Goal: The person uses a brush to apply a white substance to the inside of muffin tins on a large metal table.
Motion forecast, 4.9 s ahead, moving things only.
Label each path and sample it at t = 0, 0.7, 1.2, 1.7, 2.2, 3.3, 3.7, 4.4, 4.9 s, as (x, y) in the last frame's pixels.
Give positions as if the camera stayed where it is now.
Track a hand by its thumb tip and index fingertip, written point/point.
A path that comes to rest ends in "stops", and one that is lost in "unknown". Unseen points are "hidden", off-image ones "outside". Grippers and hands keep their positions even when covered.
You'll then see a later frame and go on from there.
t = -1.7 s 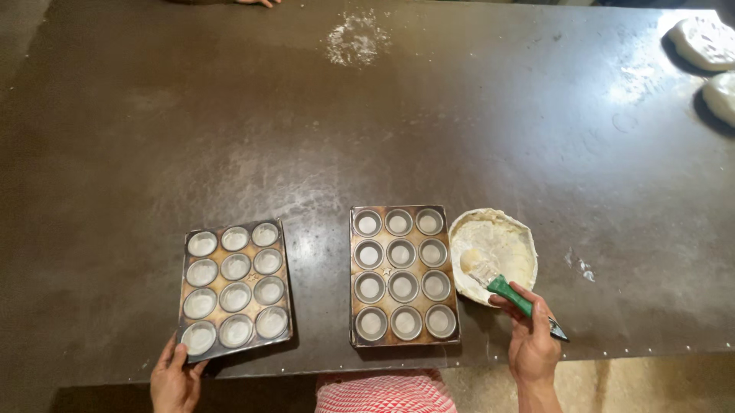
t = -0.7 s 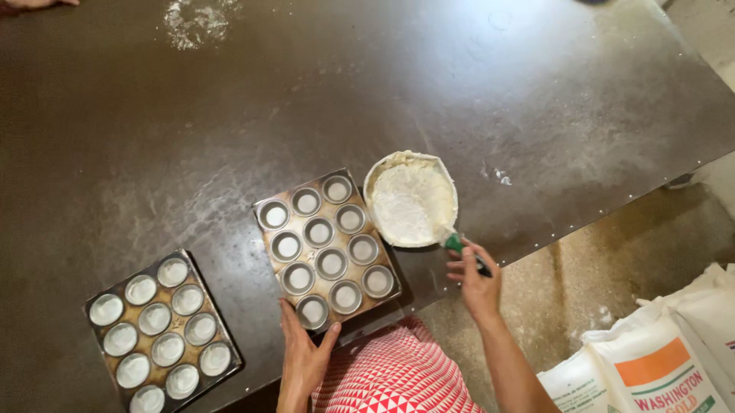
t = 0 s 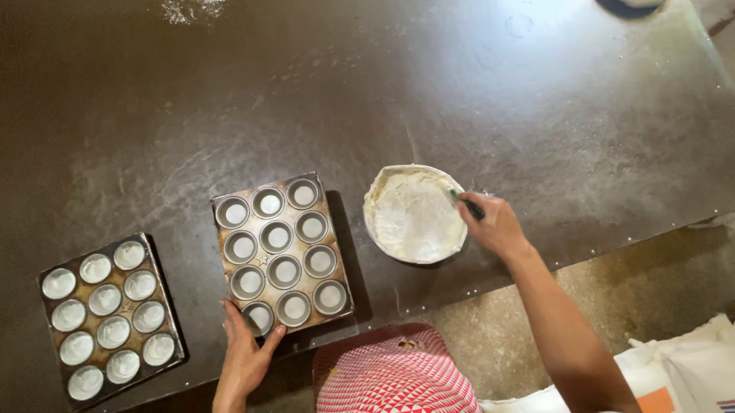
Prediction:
green-handled pastry brush: (459, 198) (420, 204) (429, 209) (374, 322) (338, 291) (417, 217) (422, 225) (312, 329) (349, 308)
golden-brown muffin tin stack: (281, 255) (286, 262) (293, 261) (293, 256) (291, 252) (295, 256) (299, 255) (310, 247) (311, 243)
round tub of white grease: (416, 213) (422, 213) (426, 215) (432, 207) stops
left hand: (283, 328)/(223, 302) (299, 336)/(221, 305) (306, 336)/(230, 303) (297, 336)/(230, 294) (291, 335)/(225, 293) (295, 336)/(235, 291) (300, 335)/(239, 293) (290, 337)/(236, 289) (287, 335)/(231, 288)
right hand: (461, 204)/(462, 196) (421, 212)/(420, 202) (437, 207)/(433, 206) (393, 352)/(378, 327) (336, 279)/(343, 287) (423, 211)/(418, 213) (434, 221)/(424, 220) (329, 357)/(315, 343) (379, 309)/(359, 305)

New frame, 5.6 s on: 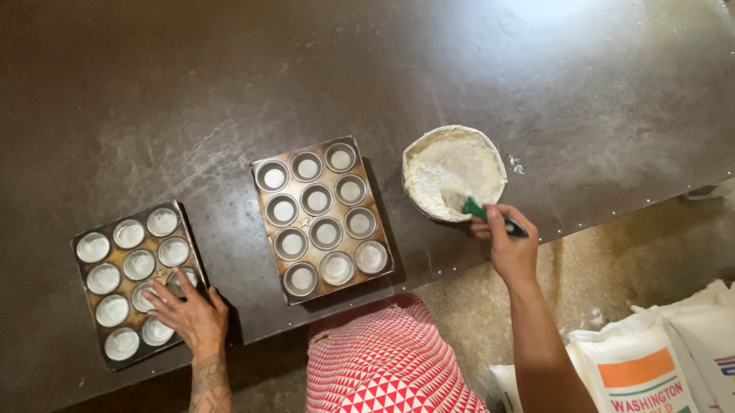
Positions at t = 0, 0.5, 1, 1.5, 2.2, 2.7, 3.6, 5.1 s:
green-handled pastry brush: (478, 211) (456, 174) (339, 299) (304, 269) (474, 234) (461, 195) (378, 245) (447, 183)
golden-brown muffin tin stack: (322, 218) (323, 226) (332, 214) (340, 206) (329, 216) (326, 225) (333, 218) (329, 225)
left hand: (216, 288)/(179, 266) (336, 303)/(273, 268) (326, 302)/(269, 262) (323, 300)/(271, 260) (340, 297)/(271, 258) (347, 301)/(277, 260) (341, 299)/(271, 256) (347, 301)/(273, 258)
right hand: (492, 209)/(483, 206) (473, 166)/(462, 170) (369, 317)/(342, 304) (296, 258)/(301, 263) (488, 236)/(483, 229) (463, 189)/(461, 193) (385, 267)/(379, 252) (459, 177)/(453, 180)

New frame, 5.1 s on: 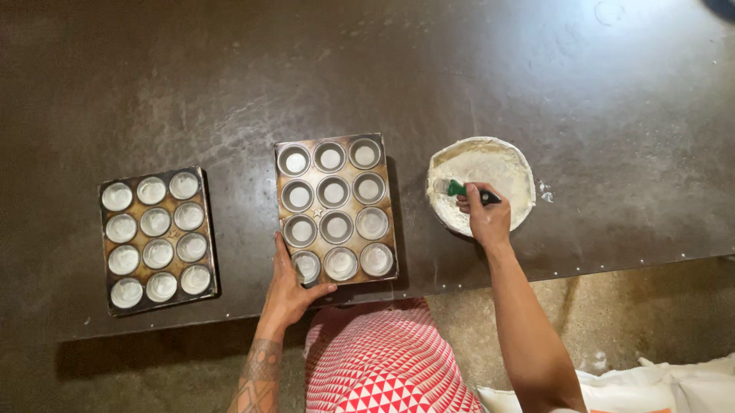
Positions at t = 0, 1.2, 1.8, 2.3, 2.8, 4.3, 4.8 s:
green-handled pastry brush: (462, 190) (354, 216) (487, 201) (465, 180) (429, 220) (383, 230) (410, 205)
right hand: (474, 186)/(468, 188) (373, 200)/(359, 206) (492, 200)/(494, 198) (471, 176)/(468, 179) (458, 226)/(445, 216) (409, 238)/(396, 225) (433, 204)/(423, 199)

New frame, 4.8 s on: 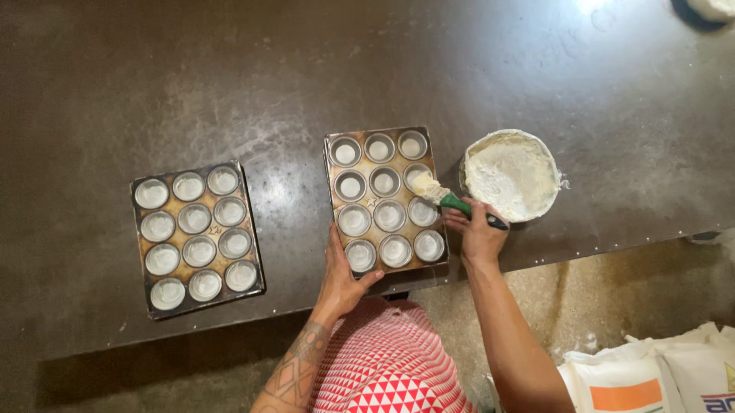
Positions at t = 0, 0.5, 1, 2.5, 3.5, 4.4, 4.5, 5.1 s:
green-handled pastry brush: (454, 203) (435, 207) (443, 197) (447, 179) (506, 195) (439, 212) (421, 208) (400, 183)
left hand: (383, 274)/(330, 224) (381, 276)/(329, 223) (383, 277)/(330, 223) (379, 275)/(326, 222) (379, 278)/(325, 225) (375, 278)/(322, 227) (373, 279)/(320, 227) (369, 279)/(316, 226)
right hand: (478, 201)/(465, 198) (443, 235)/(434, 209) (466, 232)/(443, 211) (468, 173)/(453, 173) (513, 188)/(507, 191) (453, 236)/(442, 218) (453, 229)/(420, 216) (418, 169)/(401, 174)

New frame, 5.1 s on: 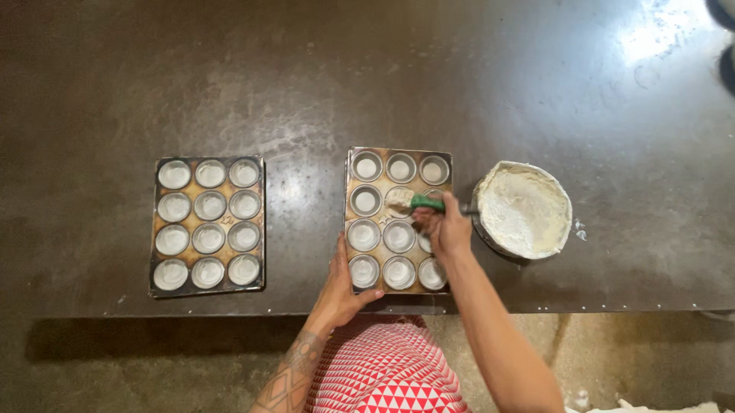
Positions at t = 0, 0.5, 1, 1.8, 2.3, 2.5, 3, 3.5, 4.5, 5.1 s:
green-handled pastry brush: (426, 203) (555, 234) (553, 218) (358, 212) (436, 218) (507, 269) (510, 302) (547, 272) (558, 245) (553, 230)
round tub of white grease: (523, 210) (523, 210) (535, 213) (526, 208) (526, 208) (526, 208) (526, 208) (526, 208) (537, 213) (544, 215)
left hand: (382, 295)/(337, 234) (381, 296)/(336, 234) (385, 297)/(340, 239) (379, 295)/(335, 235) (378, 292)/(332, 233) (346, 237)/(309, 198) (267, 204)/(273, 173) (373, 277)/(331, 233) (387, 292)/(328, 241) (401, 300)/(346, 244)
right hand: (446, 192)/(428, 195) (572, 231)/(561, 231) (579, 217)/(557, 214) (362, 219)/(358, 210) (472, 225)/(445, 216) (542, 282)/(516, 267) (541, 317)/(522, 302) (565, 285)/(557, 272) (563, 250)/(559, 243) (559, 235)/(551, 230)

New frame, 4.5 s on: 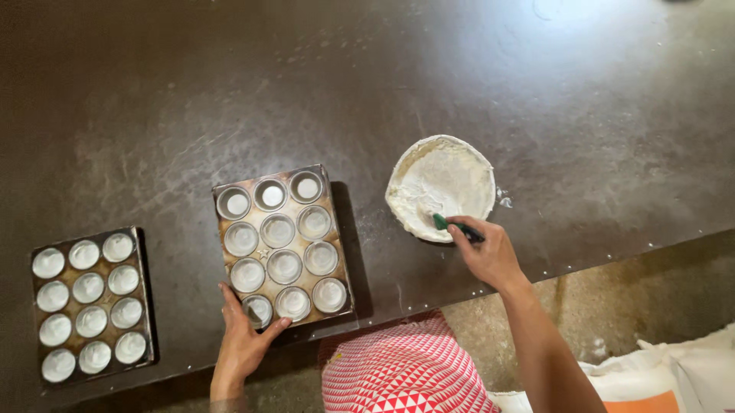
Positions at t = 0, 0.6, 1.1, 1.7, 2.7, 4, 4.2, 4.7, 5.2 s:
green-handled pastry brush: (448, 224) (434, 212) (335, 210) (339, 170) (433, 193) (276, 174) (297, 173) (451, 206) (440, 198)
golden-brown muffin tin stack: (281, 249) (296, 247) (299, 246) (297, 238) (295, 245) (297, 241) (298, 241) (292, 245) (296, 248)
left hand: (288, 320)/(217, 286) (304, 325)/(235, 284) (298, 326)/(232, 280) (289, 321)/(226, 273) (301, 320)/(231, 274) (297, 322)/(226, 274) (298, 322)/(228, 274) (297, 324)/(230, 278) (302, 326)/(231, 276)
right hand: (451, 229)/(451, 221) (439, 215)/(435, 211) (362, 233)/(342, 211) (351, 156)/(340, 166) (447, 188)/(438, 190) (263, 158)/(286, 169) (301, 152)/(298, 168) (464, 203)/(464, 201) (451, 188)/(446, 190)

